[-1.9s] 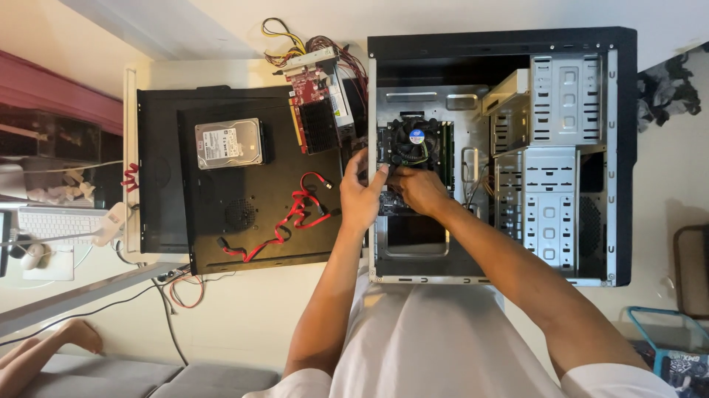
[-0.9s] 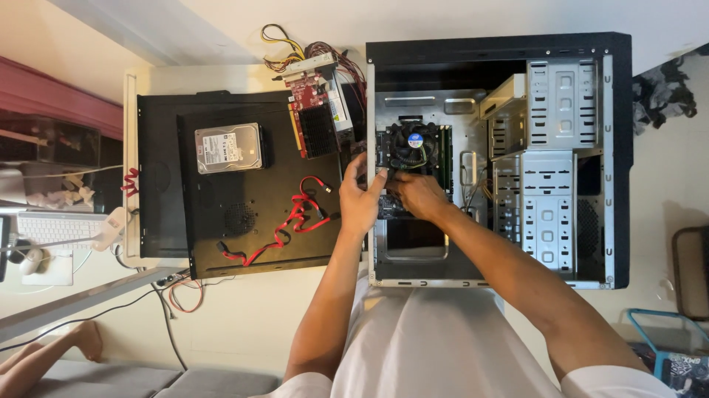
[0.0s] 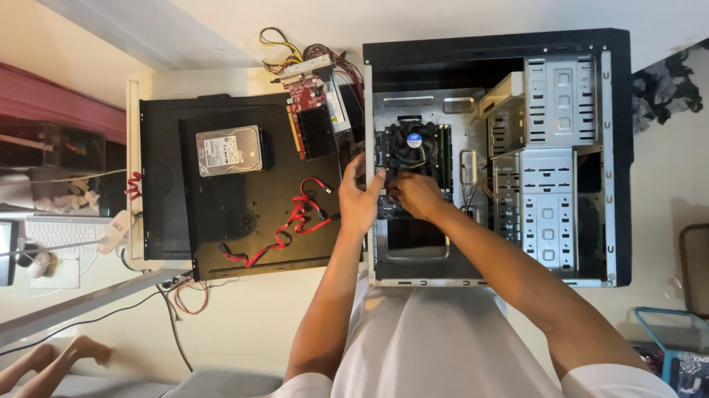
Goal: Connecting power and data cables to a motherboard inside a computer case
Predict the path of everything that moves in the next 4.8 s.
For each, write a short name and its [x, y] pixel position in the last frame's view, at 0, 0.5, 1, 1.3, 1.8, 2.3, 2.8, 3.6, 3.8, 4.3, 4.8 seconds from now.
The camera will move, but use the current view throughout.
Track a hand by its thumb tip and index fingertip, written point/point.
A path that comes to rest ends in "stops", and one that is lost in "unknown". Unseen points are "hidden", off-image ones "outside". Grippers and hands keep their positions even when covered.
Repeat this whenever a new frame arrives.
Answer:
right hand: [395, 196]/[394, 194] [400, 197]/[402, 197] [397, 200]/[401, 198] [393, 198]/[393, 192] [396, 202]/[401, 204] [395, 194]/[399, 197] [394, 201]/[399, 210] stops

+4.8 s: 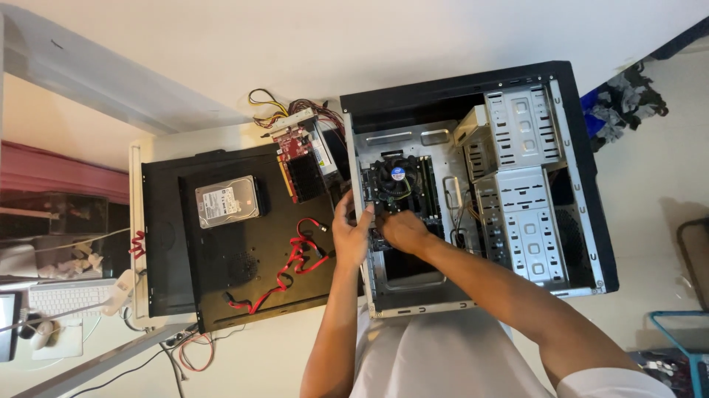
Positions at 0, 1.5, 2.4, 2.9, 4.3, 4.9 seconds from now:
multicolored cable with black connector: hidden [389, 232] [393, 240] [438, 246] stops
bundle of thin front-panel wires: [464, 210] [464, 210] [464, 210] [439, 218] [466, 221] [466, 221]
left hand: [373, 208]/[355, 191] [374, 207]/[356, 191] [374, 207]/[355, 192] [373, 208]/[355, 193] outside/[675, 397] outside/[652, 389]
right hand: [390, 232]/[393, 238] [413, 251]/[388, 231] [419, 267]/[395, 241] [426, 226]/[426, 223] [316, 363]/[330, 364] [322, 363]/[352, 357]

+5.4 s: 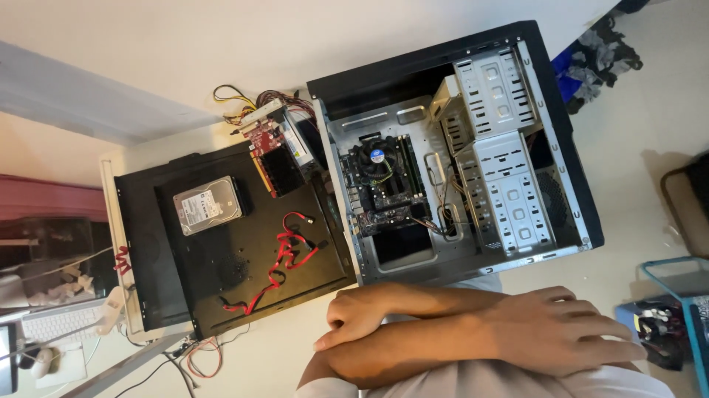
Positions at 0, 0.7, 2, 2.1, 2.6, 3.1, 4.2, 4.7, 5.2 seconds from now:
bundle of thin front-panel wires: [448, 190] [436, 180] [429, 178] [429, 178] [428, 168] [427, 171] [437, 165] [439, 172] [433, 166]
left hand: [600, 354]/[639, 348] [406, 185]/[406, 175] [416, 200]/[409, 188] [417, 202]/[409, 189] [418, 170]/[410, 158] [423, 178]/[421, 172] [451, 233]/[443, 234] [435, 210]/[429, 207] [423, 180]/[422, 180]
right hand: [316, 347]/[356, 335] [435, 197]/[439, 200] [431, 186]/[425, 185] [426, 185]/[423, 186] [433, 176]/[427, 173] [432, 185]/[426, 180] [440, 178]/[442, 180] [435, 173]/[439, 178] [439, 176]/[436, 172]

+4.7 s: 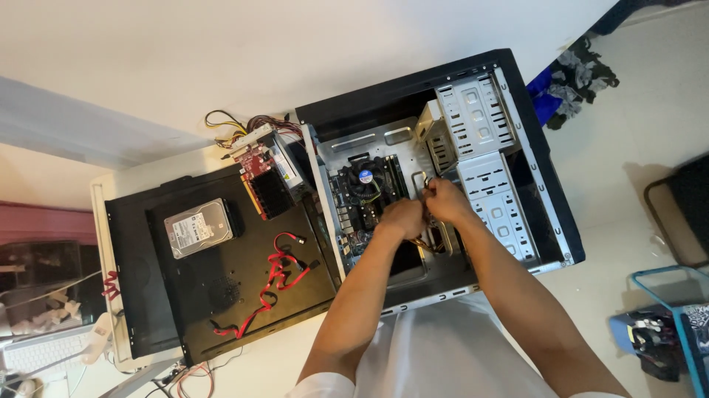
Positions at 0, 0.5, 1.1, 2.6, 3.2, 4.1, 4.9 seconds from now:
bundle of thin front-panel wires: [425, 191] [419, 185] [416, 191] [414, 193] [417, 197] [417, 212] [416, 211]
left hand: [424, 228]/[418, 225] [411, 199]/[410, 199] [415, 200]/[410, 185] [414, 201]/[413, 197] [418, 215]/[416, 214] [412, 245]/[411, 243] [413, 246]/[412, 244]
right hand: [423, 192]/[426, 197] [426, 195]/[423, 191] [424, 200]/[418, 192] [421, 210]/[415, 197] [421, 195]/[420, 194] [422, 202]/[418, 203] [416, 200]/[416, 205]

